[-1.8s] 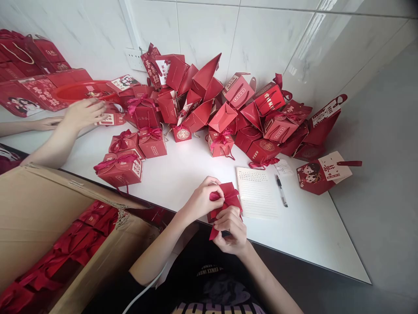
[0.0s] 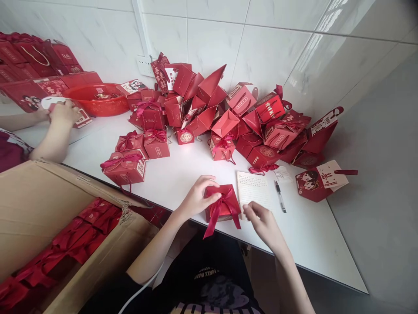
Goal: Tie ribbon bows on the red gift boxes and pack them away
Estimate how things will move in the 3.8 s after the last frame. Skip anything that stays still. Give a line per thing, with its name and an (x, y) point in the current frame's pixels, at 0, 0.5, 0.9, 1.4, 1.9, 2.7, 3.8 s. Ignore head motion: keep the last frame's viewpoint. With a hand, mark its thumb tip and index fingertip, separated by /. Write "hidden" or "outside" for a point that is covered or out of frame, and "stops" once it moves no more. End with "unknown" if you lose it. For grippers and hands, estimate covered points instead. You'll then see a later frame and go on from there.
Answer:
red gift box with petal lid and ribbon bow: (221, 203) (220, 202) (221, 197) (221, 197) (220, 197) (220, 199) (225, 192)
left hand: (218, 192)/(218, 189) (209, 190)/(205, 200) (207, 186)/(205, 194) (205, 186)/(202, 193) (215, 196)/(207, 191) (207, 202)/(202, 209) (207, 184)/(202, 178)
right hand: (240, 202)/(244, 217) (227, 189)/(234, 200) (230, 192)/(233, 201) (233, 193)/(236, 202) (231, 195)/(236, 201) (216, 202)/(224, 182) (228, 210)/(246, 174)

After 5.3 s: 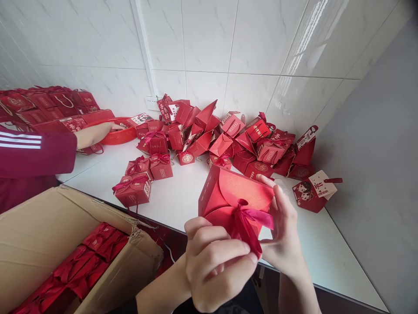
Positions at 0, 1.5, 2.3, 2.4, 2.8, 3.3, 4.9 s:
red gift box with petal lid and ribbon bow: (234, 205) (231, 204) (197, 202) (200, 203) (205, 206) (210, 212) (209, 211)
left hand: (245, 242)/(252, 256) (246, 243)/(252, 257) (214, 239)/(215, 250) (218, 241)/(220, 253) (224, 244)/(228, 264) (227, 259)/(240, 293) (227, 254)/(230, 279)
right hand: (237, 233)/(277, 189) (233, 234)/(274, 186) (206, 236)/(233, 180) (209, 237)/(237, 180) (214, 241)/(245, 184) (217, 248)/(256, 193) (216, 248)/(254, 191)

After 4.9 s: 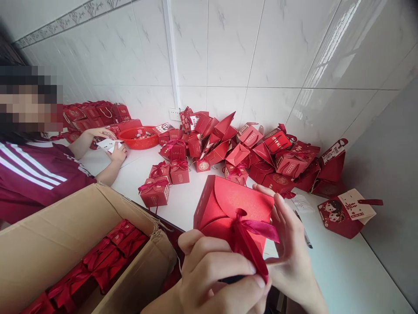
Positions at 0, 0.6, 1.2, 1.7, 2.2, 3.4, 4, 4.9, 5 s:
red gift box with petal lid and ribbon bow: (233, 214) (234, 214) (234, 213) (235, 214) (237, 216) (227, 202) (218, 204) stops
left hand: (253, 253)/(256, 277) (254, 254)/(262, 279) (250, 256)/(263, 278) (253, 258)/(261, 281) (255, 263)/(261, 295) (200, 293)/(208, 310) (193, 258)/(185, 218) (217, 231)/(226, 232) (222, 244)/(238, 248)
right hand: (237, 252)/(278, 198) (237, 253)/(278, 196) (237, 255)/(278, 199) (238, 253)/(281, 200) (240, 253)/(286, 202) (252, 197)/(231, 196) (240, 198)/(215, 206) (224, 233)/(241, 196) (224, 235)/(244, 197)

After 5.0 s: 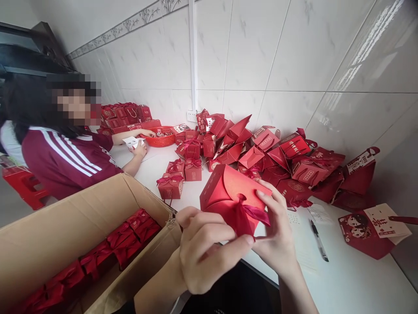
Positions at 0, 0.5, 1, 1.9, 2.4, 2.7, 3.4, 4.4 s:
red gift box with petal lid and ribbon bow: (232, 199) (233, 195) (212, 188) (165, 196) (148, 205) (146, 208) (160, 206) (75, 216)
left hand: (232, 229)/(247, 233) (244, 245)/(254, 250) (194, 235)/(208, 223) (104, 239)/(114, 222) (139, 224)/(140, 221) (137, 238)/(141, 238) (38, 304)/(54, 282) (27, 220)/(82, 218)
right hand: (234, 226)/(255, 192) (236, 223)/(257, 188) (225, 194)/(211, 193) (173, 208)/(181, 185) (163, 229)/(163, 197) (162, 236)/(163, 201) (172, 198)/(159, 205) (100, 291)/(92, 297)

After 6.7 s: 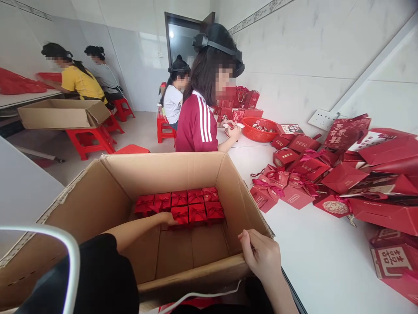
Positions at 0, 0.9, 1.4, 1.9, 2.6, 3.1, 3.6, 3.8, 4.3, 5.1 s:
right hand: (245, 231)/(241, 242) (245, 229)/(244, 248) (240, 222)/(239, 234) outside outside outside outside outside outside outside

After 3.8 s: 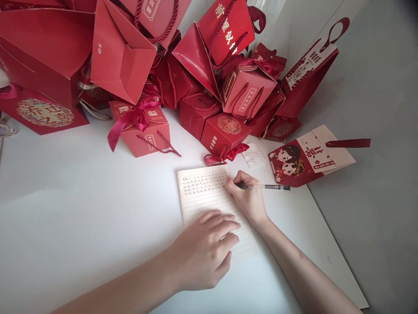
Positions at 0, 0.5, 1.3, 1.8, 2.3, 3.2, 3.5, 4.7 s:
black and clear pen: (261, 187) (262, 185) (237, 190) stops
red gift box with bow and cord handle: (142, 127) (142, 127) (142, 127) (142, 127) (140, 131) (131, 191) (131, 191) (157, 159)
left hand: (232, 251)/(240, 246) (231, 252)/(239, 247) (213, 223)/(216, 226) (156, 186)/(162, 182) (84, 205)/(101, 210) (61, 193)/(74, 180) outside outside
right hand: (227, 179)/(237, 190) (231, 180)/(243, 192) (253, 172)/(253, 162) (125, 175)/(128, 171) (121, 140)/(145, 117) (127, 212)/(136, 173) (125, 219)/(141, 178) (165, 191)/(138, 164)

